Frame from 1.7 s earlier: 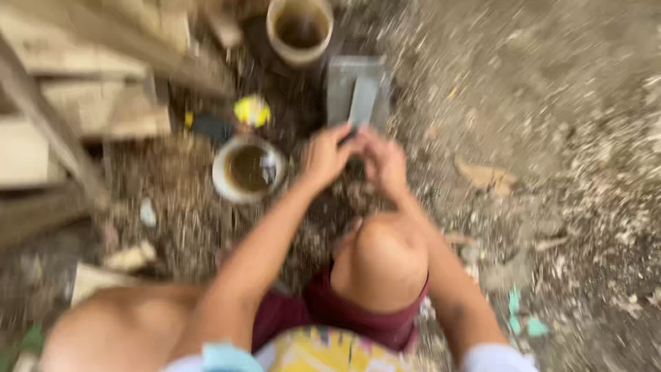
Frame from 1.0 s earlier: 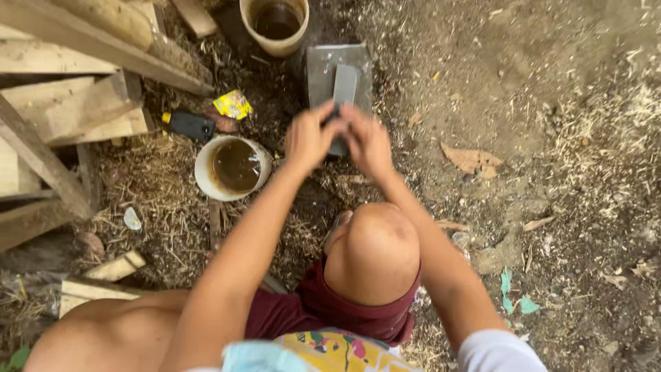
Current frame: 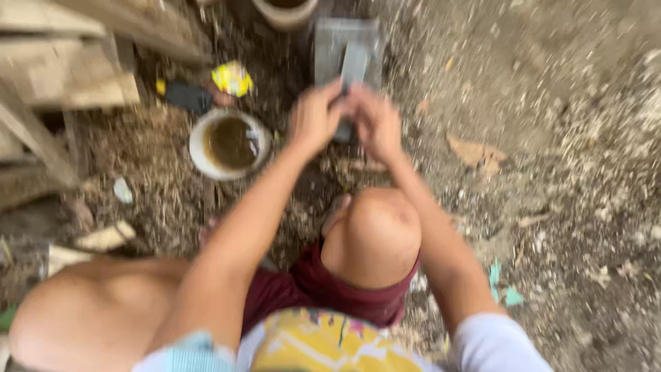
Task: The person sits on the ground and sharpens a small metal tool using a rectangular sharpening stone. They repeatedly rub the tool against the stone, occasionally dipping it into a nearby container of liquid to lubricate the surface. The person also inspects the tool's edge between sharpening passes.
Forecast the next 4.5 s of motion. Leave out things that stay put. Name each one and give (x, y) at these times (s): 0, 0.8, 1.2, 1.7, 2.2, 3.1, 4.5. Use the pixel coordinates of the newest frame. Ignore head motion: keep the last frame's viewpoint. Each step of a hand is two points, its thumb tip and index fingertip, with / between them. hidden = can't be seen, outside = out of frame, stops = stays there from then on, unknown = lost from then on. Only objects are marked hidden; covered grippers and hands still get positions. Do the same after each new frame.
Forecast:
small black metal blade tool: (344, 95) (339, 117) (337, 117) (345, 73) (350, 37) (328, 49) (326, 124)
left hand: (349, 104)/(338, 82) (350, 112)/(336, 91) (348, 111)/(334, 89) (355, 93)/(341, 68) (354, 60)/(334, 41) (343, 77)/(327, 55) (344, 117)/(332, 94)
right hand: (356, 111)/(351, 89) (353, 121)/(348, 98) (351, 116)/(343, 95) (357, 98)/(354, 78) (356, 70)/(354, 52) (347, 81)/(342, 60) (341, 121)/(341, 100)

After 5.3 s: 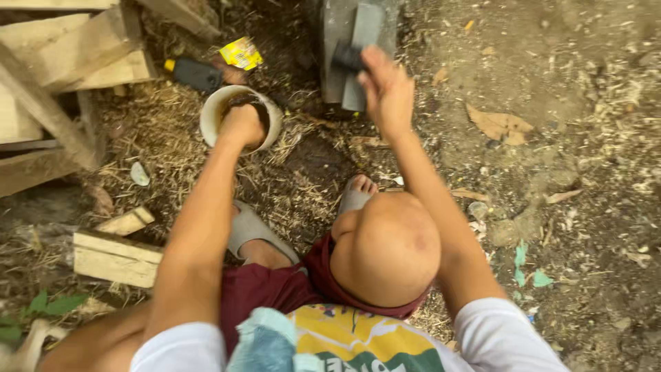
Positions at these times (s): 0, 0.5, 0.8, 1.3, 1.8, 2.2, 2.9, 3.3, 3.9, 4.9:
small black metal blade tool: (351, 58) (347, 111) (349, 40) (349, 105) (351, 113) (349, 115) (344, 32) (346, 114) (352, 70) (357, 33)
left hand: (261, 119)/(258, 114) (341, 111)/(346, 82) (333, 55)/(343, 40) (335, 94)/(347, 69) (339, 98)/(346, 71) (335, 95)/(344, 68) (337, 58)/(341, 30) (331, 93)/(338, 75) (336, 76)/(343, 56) (345, 63)/(353, 44)
right hand: (367, 69)/(369, 47) (359, 108)/(357, 87) (362, 65)/(359, 46) (354, 97)/(357, 74) (354, 95)/(357, 74) (354, 91)/(357, 72) (351, 54)/(357, 35) (344, 107)/(348, 81) (348, 71)/(350, 49) (357, 53)/(359, 32)

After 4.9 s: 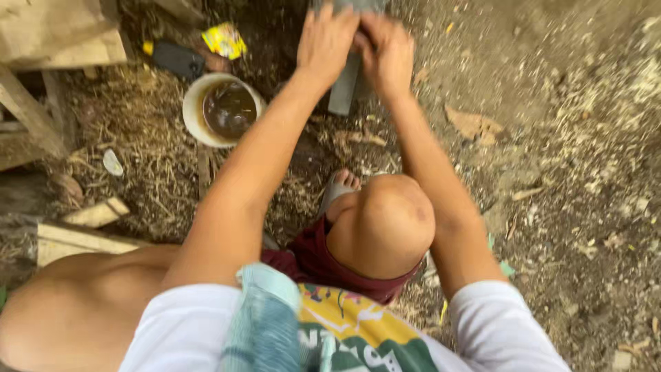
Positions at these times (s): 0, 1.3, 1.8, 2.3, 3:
small black metal blade tool: (358, 31) hidden hidden (265, 99) (255, 131)
left hand: (344, 60)/(353, 42) (292, 16)/(263, 19) (253, 27)/(233, 16) (265, 128)/(251, 101) (250, 146)/(238, 123)

